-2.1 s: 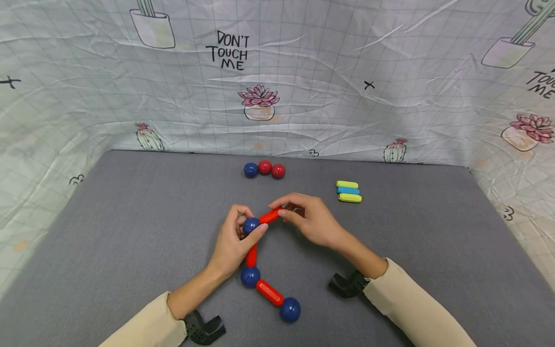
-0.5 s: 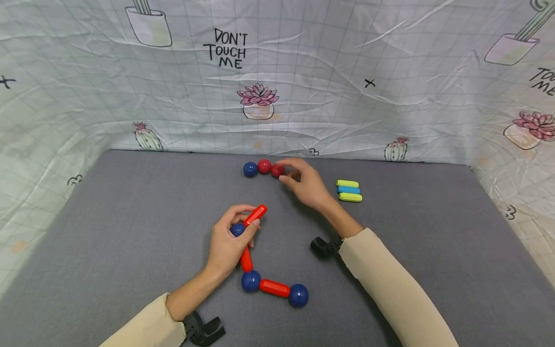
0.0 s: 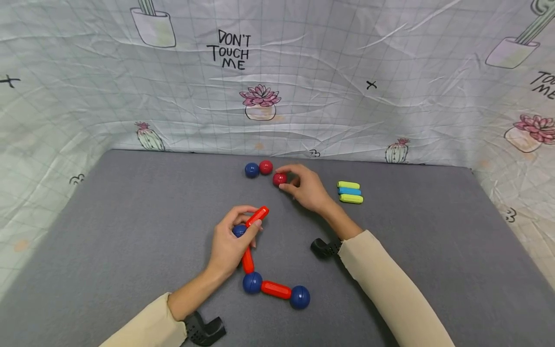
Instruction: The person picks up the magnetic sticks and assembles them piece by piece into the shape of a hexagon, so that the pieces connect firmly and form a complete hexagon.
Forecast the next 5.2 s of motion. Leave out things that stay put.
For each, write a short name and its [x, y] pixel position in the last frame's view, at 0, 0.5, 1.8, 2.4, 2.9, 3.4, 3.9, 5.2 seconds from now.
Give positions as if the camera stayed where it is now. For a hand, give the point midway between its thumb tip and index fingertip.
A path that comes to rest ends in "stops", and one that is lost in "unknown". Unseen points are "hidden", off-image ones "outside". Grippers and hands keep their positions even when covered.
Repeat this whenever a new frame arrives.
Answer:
magnetic chain of red sticks and blue balls: [248, 261] [248, 261] [249, 261] [250, 264] [252, 270] stops
red magnetic ball: [280, 179] [283, 188] [276, 204] [274, 206] [267, 209] [265, 212] [265, 212] [260, 210]
right hand: [277, 179] [278, 187] [271, 206] [269, 208] [265, 210] [275, 205] [327, 195] [353, 204]

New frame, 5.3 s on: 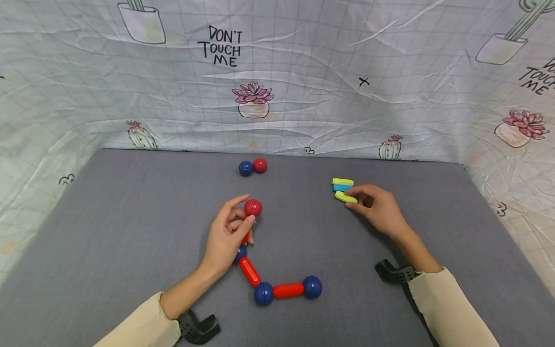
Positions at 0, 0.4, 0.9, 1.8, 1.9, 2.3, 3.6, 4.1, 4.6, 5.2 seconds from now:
magnetic chain of red sticks and blue balls: [250, 272] [251, 272] [251, 271] [251, 273] [251, 273] [252, 273] [257, 280] stops
red magnetic ball: [253, 208] [251, 208] [252, 208] [253, 209] [254, 210] [253, 209] [232, 219] stops
yellow magnetic stick: [345, 198] [343, 198] [321, 194] [284, 193] [280, 194] [274, 201] [248, 203] stops
right hand: [346, 201] [344, 201] [322, 197] [283, 194] [280, 195] [274, 201] [250, 199] [252, 195] [260, 171] [254, 172]

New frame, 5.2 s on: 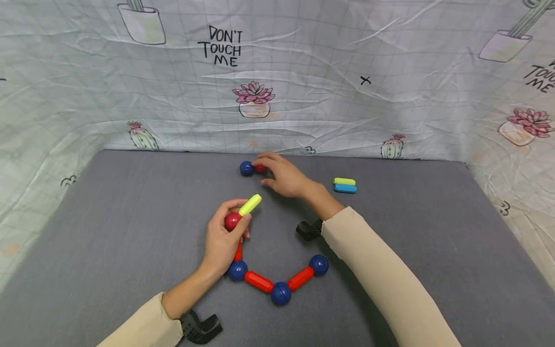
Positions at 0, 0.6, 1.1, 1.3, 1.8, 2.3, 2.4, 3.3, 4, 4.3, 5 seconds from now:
magnetic chain of red sticks and blue balls: [259, 281] [259, 282] [259, 283] [259, 283] [260, 283] [260, 283] [260, 284] [259, 287] [260, 292] [261, 297] [262, 296]
yellow magnetic stick: [250, 204] [250, 205] [250, 206] [250, 206] [251, 206] [252, 206] [252, 207] [253, 209] [252, 213] [248, 217] [249, 216]
red magnetic ball: [260, 168] [275, 180] [289, 183] [291, 180] [279, 182] [274, 189] [273, 190] [270, 195] [267, 198] [264, 203] [264, 201]
right hand: [255, 172] [268, 181] [282, 185] [283, 182] [272, 184] [267, 191] [267, 192] [264, 197] [262, 200] [259, 202] [312, 185]

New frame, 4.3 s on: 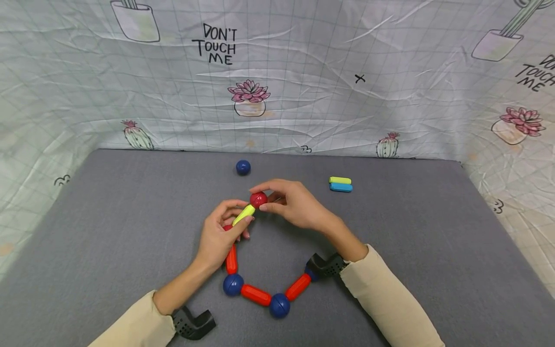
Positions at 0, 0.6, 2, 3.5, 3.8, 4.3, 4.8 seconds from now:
light blue magnetic stick: [342, 187] hidden [341, 190] [308, 192] [298, 195] [287, 197] [282, 198]
right hand: [255, 200] [307, 183] [342, 191] [307, 193] [298, 196] [288, 199] [282, 200]

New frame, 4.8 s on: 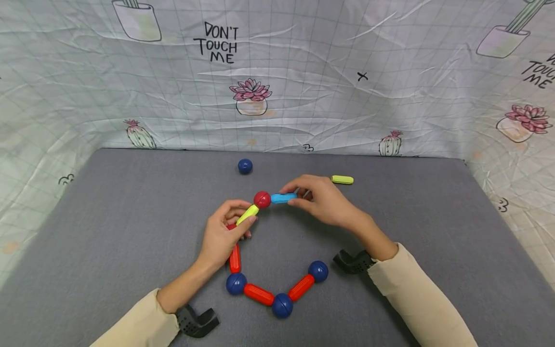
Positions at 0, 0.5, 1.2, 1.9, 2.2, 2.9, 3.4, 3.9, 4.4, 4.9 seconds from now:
magnetic chain of red sticks and blue balls: [258, 294] [261, 300] [265, 304] [266, 308] stops
red magnetic ball: [232, 228] [232, 243] [222, 252] [217, 260] stops
yellow magnetic stick: [247, 215] [242, 221] [230, 230] [224, 239] stops
red magnetic ball: [263, 200] [253, 202] [238, 208] [228, 213] stops
light blue magnetic stick: [284, 198] [273, 197] [257, 199] [247, 202] stops
dark blue magnetic ball: [245, 166] [245, 166] [245, 166] [245, 166] [245, 166] [245, 166] [245, 166] [251, 175] [268, 180] [275, 186]
left hand: [251, 212] [247, 206] stops
right hand: [284, 200] [273, 196] [257, 197] [248, 201] [247, 201] [245, 196] [243, 167] [244, 175] [259, 182] [268, 188]

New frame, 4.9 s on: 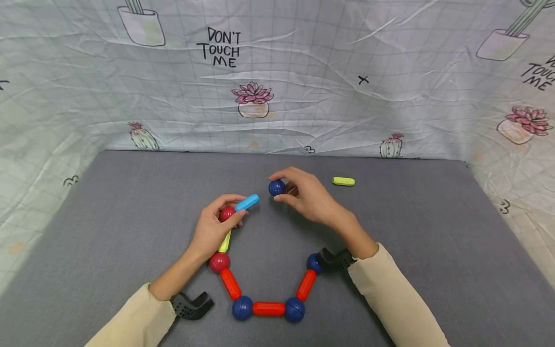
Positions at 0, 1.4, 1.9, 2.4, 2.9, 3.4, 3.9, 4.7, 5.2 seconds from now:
light blue magnetic stick: [247, 202] [250, 207] [250, 208] [251, 210] [253, 212] [255, 216] stops
dark blue magnetic ball: [277, 188] [270, 199] [270, 198] [272, 202] [273, 205] [276, 211] stops
yellow magnetic stick: [343, 181] [343, 181] [343, 181] [343, 181] [343, 180] [343, 182] [335, 185] [301, 220] [296, 224]
left hand: [244, 207] [247, 211] [248, 211] [249, 213] [250, 216] [253, 219] stops
right hand: [270, 190] [262, 201] [271, 194] [326, 179] [340, 182] [341, 183] [332, 186] [297, 220] [292, 224]

